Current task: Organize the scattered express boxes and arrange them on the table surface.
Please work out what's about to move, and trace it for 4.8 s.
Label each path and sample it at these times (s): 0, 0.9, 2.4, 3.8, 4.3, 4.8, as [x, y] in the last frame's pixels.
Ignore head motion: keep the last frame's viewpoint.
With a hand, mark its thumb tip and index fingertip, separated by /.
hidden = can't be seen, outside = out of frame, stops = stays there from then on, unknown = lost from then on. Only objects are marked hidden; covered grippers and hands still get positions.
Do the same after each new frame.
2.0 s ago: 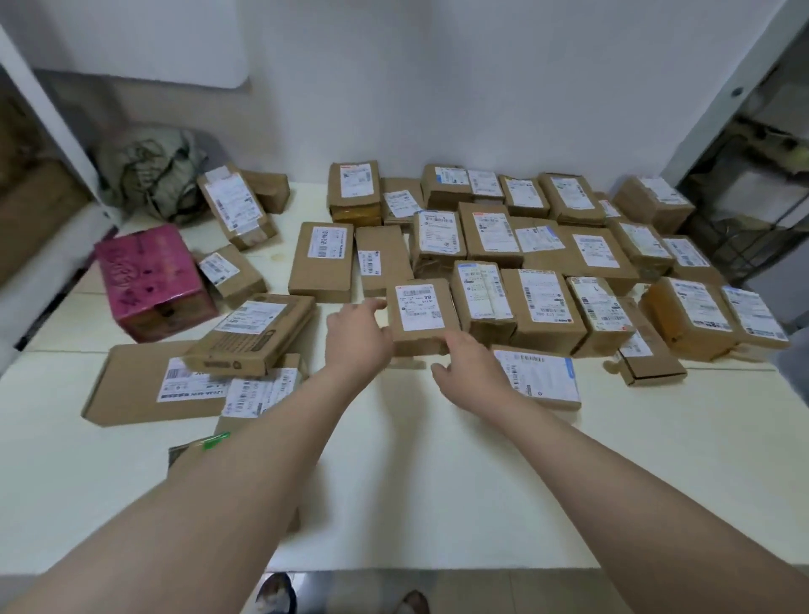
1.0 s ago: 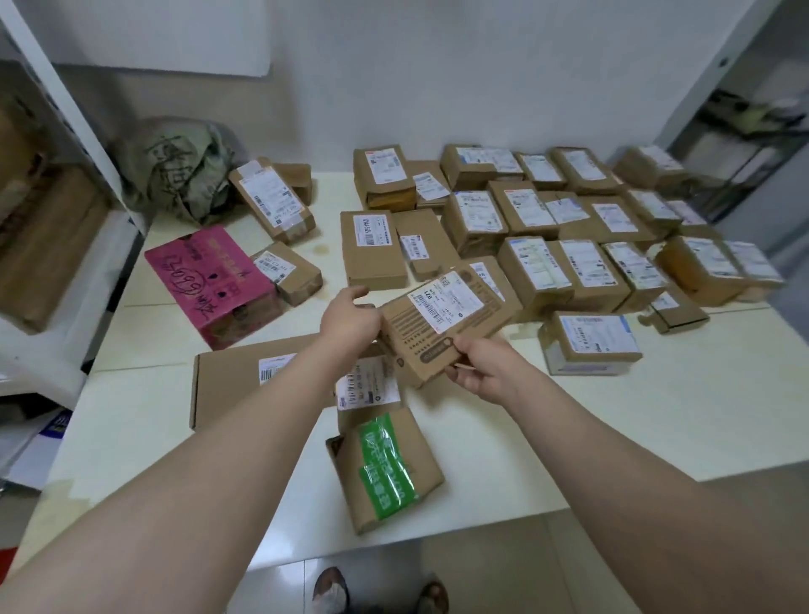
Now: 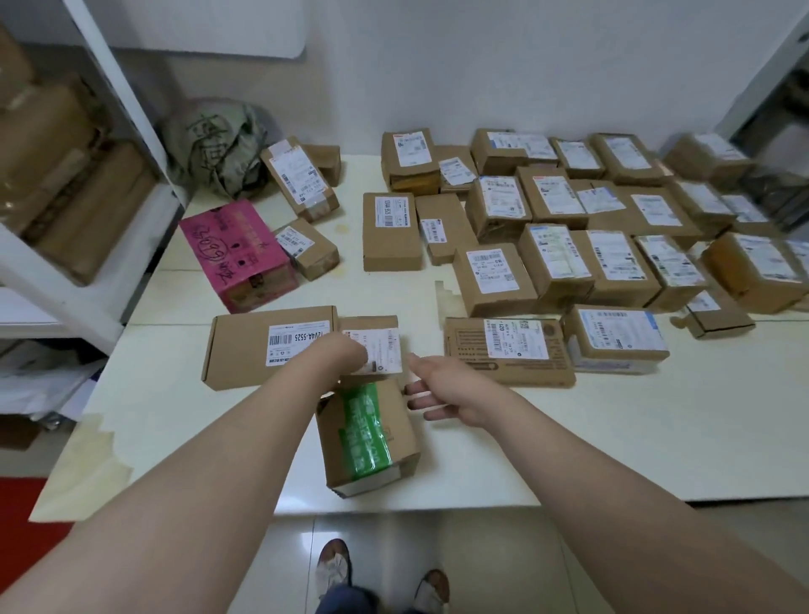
small box with large white label: [372, 347] [436, 277] stops
box with green tape: [367, 434] [367, 434] [414, 358] [422, 345] stops
flat brown box with barcode label: [269, 346] [269, 346] [269, 346] [361, 362] [381, 393] [381, 393]
long box with label and white tape: [300, 178] [300, 178] [300, 178] [300, 178] [300, 178] [324, 223]
left hand: [357, 351]/[351, 356] [436, 307]/[432, 283] [397, 336]/[397, 346] [300, 237]/[302, 227] [285, 202]/[277, 184] [305, 214]/[291, 209]
right hand: [410, 356]/[406, 366] [458, 303]/[453, 296] [433, 355]/[431, 354] [332, 270]/[354, 253] [326, 229]/[337, 226] [333, 212]/[348, 219]

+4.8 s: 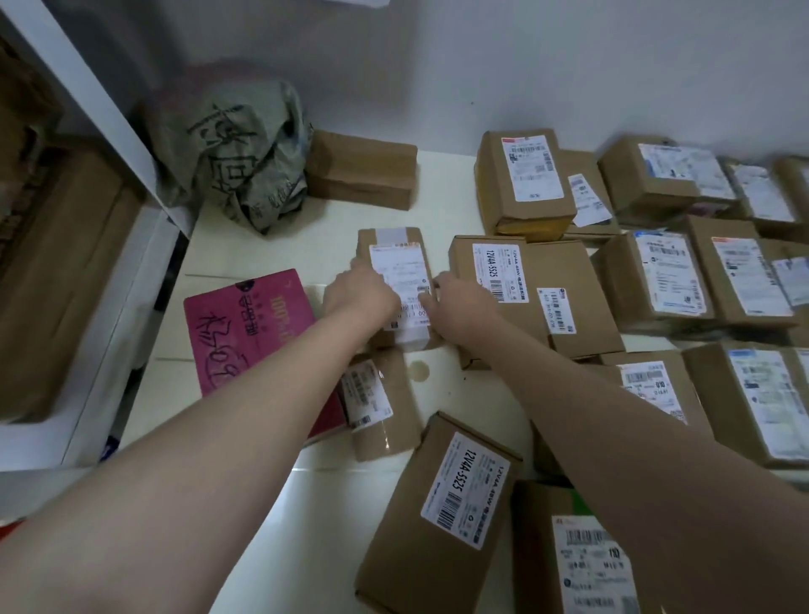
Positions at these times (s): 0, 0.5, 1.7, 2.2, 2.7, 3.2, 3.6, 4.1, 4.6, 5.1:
long box with label and white tape: [398, 285] [406, 312] [406, 312] [432, 309] [440, 302] stops
small rectangular brown box: [362, 170] [362, 169] [449, 183] stops
pink and brown box: [255, 344] [255, 344] [255, 344] [255, 344] [264, 372] [302, 355] [276, 333] [360, 269] [344, 297] [362, 281]
small taped box with narrow label: [378, 403] [378, 403] [378, 403] [378, 403] [376, 429] [397, 421] stops
left hand: [381, 290]/[356, 271] [384, 202]/[359, 158] [421, 205]/[421, 185] [389, 273]/[381, 255] [343, 382]/[240, 316] [263, 351]/[260, 323] [280, 340]/[212, 300] [304, 354]/[277, 261] [324, 306]/[334, 288] [324, 368]/[317, 349]
right hand: [422, 285]/[439, 288] [429, 196]/[422, 204] [458, 245]/[452, 236] [411, 341]/[415, 286] [353, 444]/[359, 380] [343, 361]/[330, 356] [333, 373]/[335, 363] [469, 254]/[414, 250] [371, 297]/[362, 285] [473, 410]/[478, 429]

